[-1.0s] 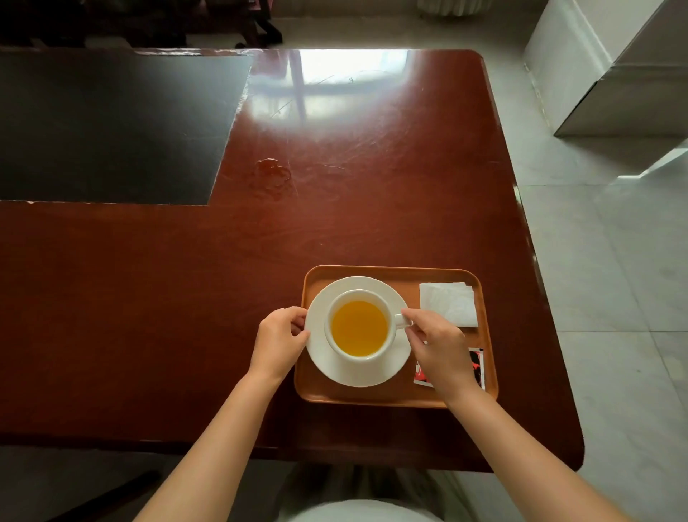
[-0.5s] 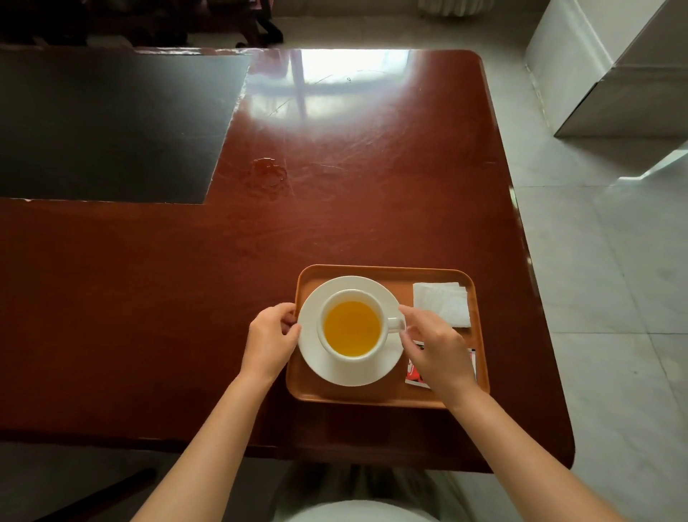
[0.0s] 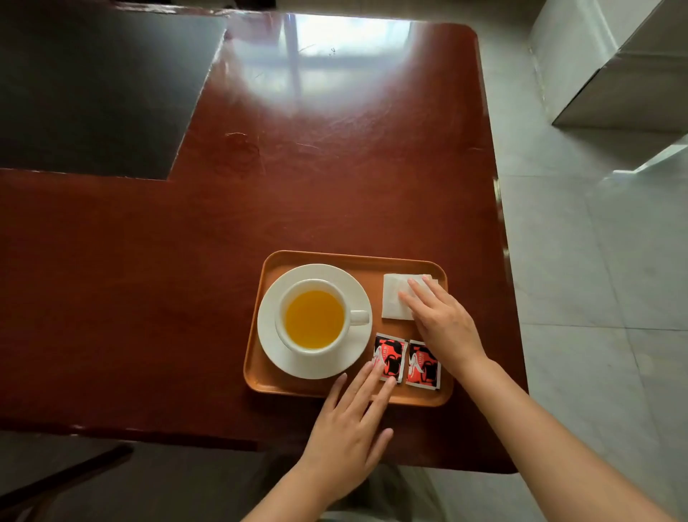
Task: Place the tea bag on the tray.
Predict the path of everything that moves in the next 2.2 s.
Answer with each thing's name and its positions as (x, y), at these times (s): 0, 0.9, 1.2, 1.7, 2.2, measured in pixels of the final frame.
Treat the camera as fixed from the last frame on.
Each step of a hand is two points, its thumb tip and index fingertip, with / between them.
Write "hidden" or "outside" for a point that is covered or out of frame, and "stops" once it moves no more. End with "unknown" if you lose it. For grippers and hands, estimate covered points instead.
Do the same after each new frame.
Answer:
left hand: (391, 427)/(390, 376) (402, 425)/(388, 377) (402, 428)/(388, 373) (404, 424)/(389, 370) (411, 421)/(404, 368)
right hand: (420, 317)/(405, 292) (426, 336)/(426, 310) (427, 388)/(424, 356) (427, 379)/(423, 349) (425, 371)/(424, 348)

